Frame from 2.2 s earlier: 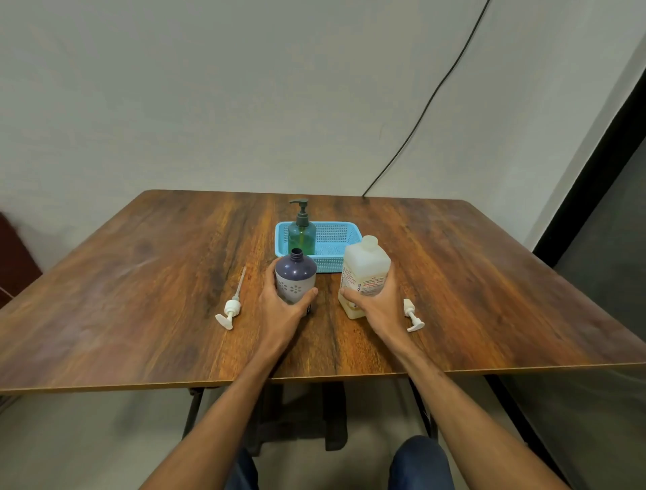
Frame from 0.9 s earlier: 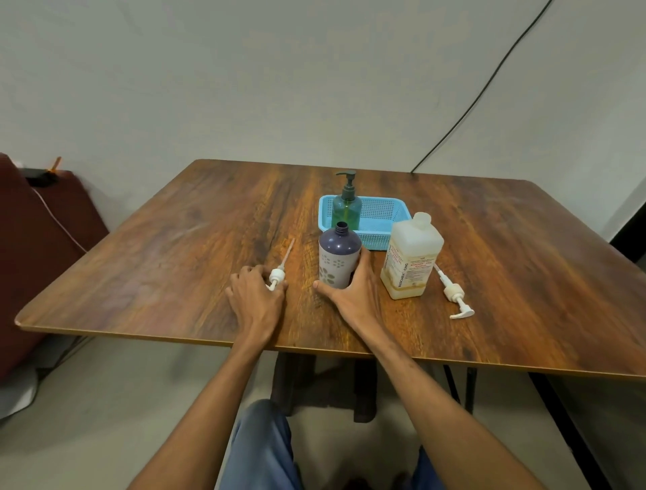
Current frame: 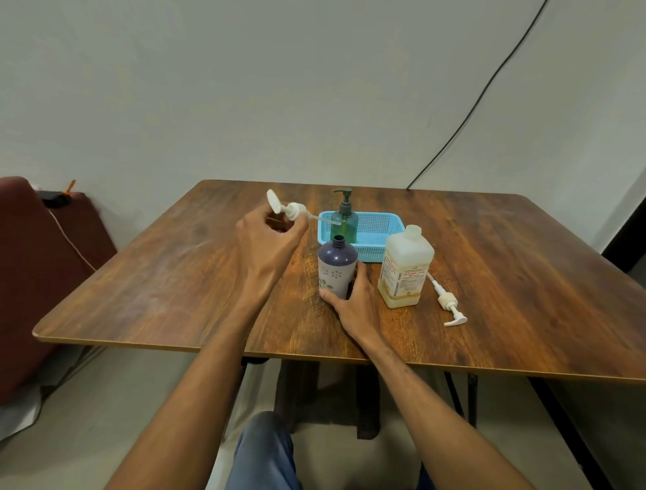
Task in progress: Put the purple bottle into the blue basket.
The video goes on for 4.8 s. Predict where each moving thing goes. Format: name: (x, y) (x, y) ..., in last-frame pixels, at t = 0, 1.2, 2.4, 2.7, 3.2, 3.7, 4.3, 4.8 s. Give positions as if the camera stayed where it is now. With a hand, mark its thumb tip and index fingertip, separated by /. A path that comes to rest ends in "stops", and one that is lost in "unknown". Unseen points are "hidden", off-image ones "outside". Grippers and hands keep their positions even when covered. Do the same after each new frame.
small white pump dispenser: (294, 210) (333, 223) (339, 235) stops
left hand: (304, 211)/(296, 212) (338, 231)/(331, 233) (341, 235)/(340, 218) (343, 238)/(338, 231) (340, 241)/(340, 233) (340, 243)/(342, 230) (339, 240)/(338, 226) (343, 245)/(338, 230)

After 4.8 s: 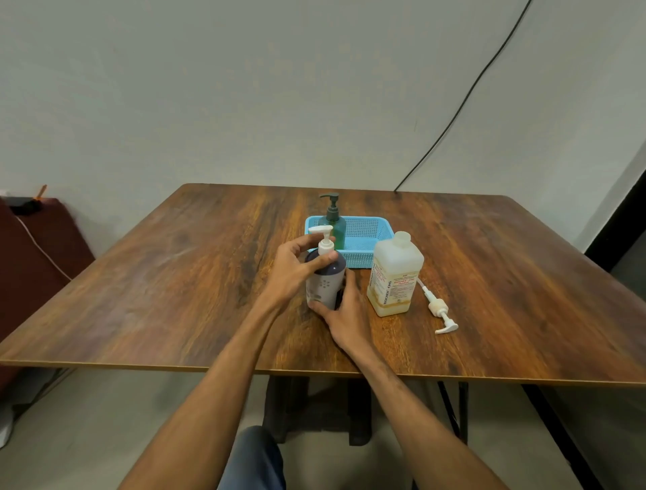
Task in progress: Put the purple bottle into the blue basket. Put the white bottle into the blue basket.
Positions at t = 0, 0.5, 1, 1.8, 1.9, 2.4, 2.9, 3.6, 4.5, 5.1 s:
purple bottle: (326, 280) (327, 280) (326, 278) (359, 209) (367, 207) (377, 223) (374, 232) (372, 235) (366, 210) (364, 199)
small white pump dispenser: (326, 243) (327, 243) (326, 243) (360, 166) (369, 168) (379, 195) (374, 209) (374, 210) (369, 190) (366, 178)
blue plastic basket: (350, 241) (350, 241) (350, 241) (350, 241) (350, 241) (350, 241) (350, 241) (353, 237) (345, 210) (344, 205)
left hand: (331, 253)/(326, 237) (330, 250)/(324, 237) (346, 292)/(320, 245) (381, 214)/(348, 177) (388, 211)/(356, 177) (392, 231)/(369, 201) (388, 241)/(365, 214) (312, 219)/(310, 215) (306, 212)/(310, 211) (307, 204)/(301, 199)
right hand: (309, 300)/(336, 266) (308, 299)/(338, 265) (310, 303)/(337, 267) (414, 210)/(413, 187) (423, 201)/(422, 180) (414, 221)/(411, 208) (403, 232)/(402, 221) (387, 241)/(391, 231) (382, 215)/(378, 210) (376, 214)/(381, 207)

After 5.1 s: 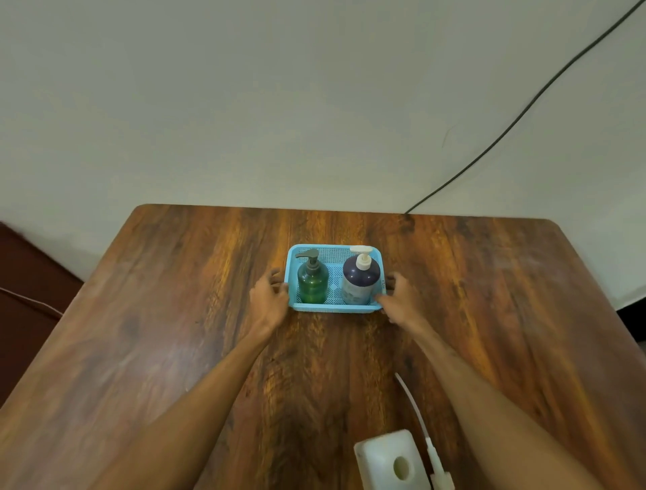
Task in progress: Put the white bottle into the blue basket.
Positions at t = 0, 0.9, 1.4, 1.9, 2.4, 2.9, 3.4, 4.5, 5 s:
white square bottle: (392, 464) (392, 464) (390, 461) (318, 410) (271, 384) (286, 393) (288, 396) (288, 389) (288, 389)
white pump with cream collar: (441, 480) (441, 480) (442, 480) (449, 480) (376, 460) (315, 416) (301, 388) (286, 370) (285, 367)
left hand: (284, 285)/(278, 270) (342, 462)/(345, 409) outside/(383, 431) (335, 441)/(308, 390) (286, 415)/(259, 371) (300, 423)/(275, 376) (303, 424)/(275, 376) (302, 409)/(263, 361) (302, 408)/(263, 357)
right hand: (376, 295)/(384, 277) (430, 433)/(421, 413) outside/(443, 485) outside (372, 481)/(372, 459) (310, 439)/(318, 411) (293, 411)/(299, 380) (280, 387)/(276, 363) (272, 386)/(284, 352)

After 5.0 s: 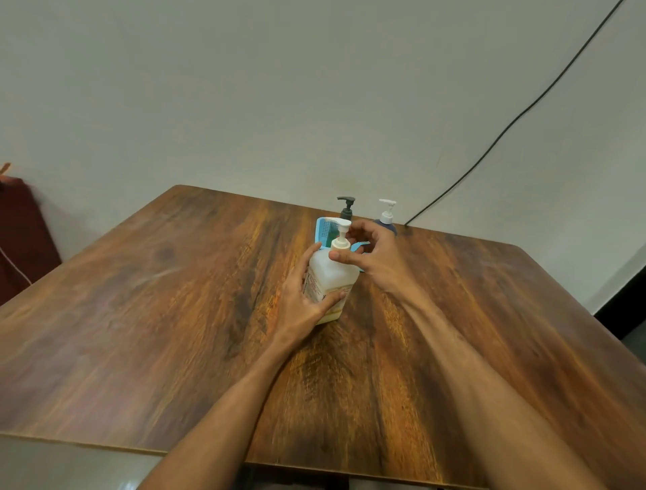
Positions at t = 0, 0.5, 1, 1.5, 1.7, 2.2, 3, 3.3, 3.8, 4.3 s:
right hand: (331, 253)/(342, 230) (337, 252)/(333, 235) (335, 254)/(336, 234) (339, 249)/(352, 221) (339, 253)/(349, 224) (329, 257)/(340, 237) (334, 259)/(344, 234) (332, 260)/(347, 234) (328, 257)/(352, 243) (336, 259)/(348, 238)

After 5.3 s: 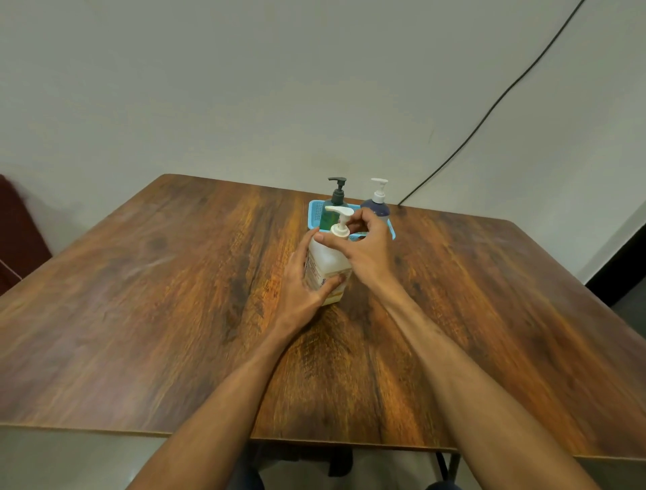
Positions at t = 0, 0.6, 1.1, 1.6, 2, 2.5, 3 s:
white square bottle: (328, 268) (330, 267) (332, 267) (335, 250) (419, 161) (550, 151) (539, 209)
white pump with cream collar: (340, 228) (342, 229) (335, 224) (339, 210) (424, 123) (554, 123) (541, 195)
left hand: (343, 275)/(314, 230) (345, 274)/(315, 229) (342, 274)/(313, 229) (333, 264)/(322, 225) (411, 174)/(398, 143) (545, 164)/(533, 138) (526, 226)/(521, 207)
right hand: (319, 235)/(342, 222) (327, 242)/(339, 223) (342, 266)/(362, 224) (332, 266)/(342, 227) (418, 171)/(429, 143) (552, 160)/(554, 138) (544, 213)/(558, 174)

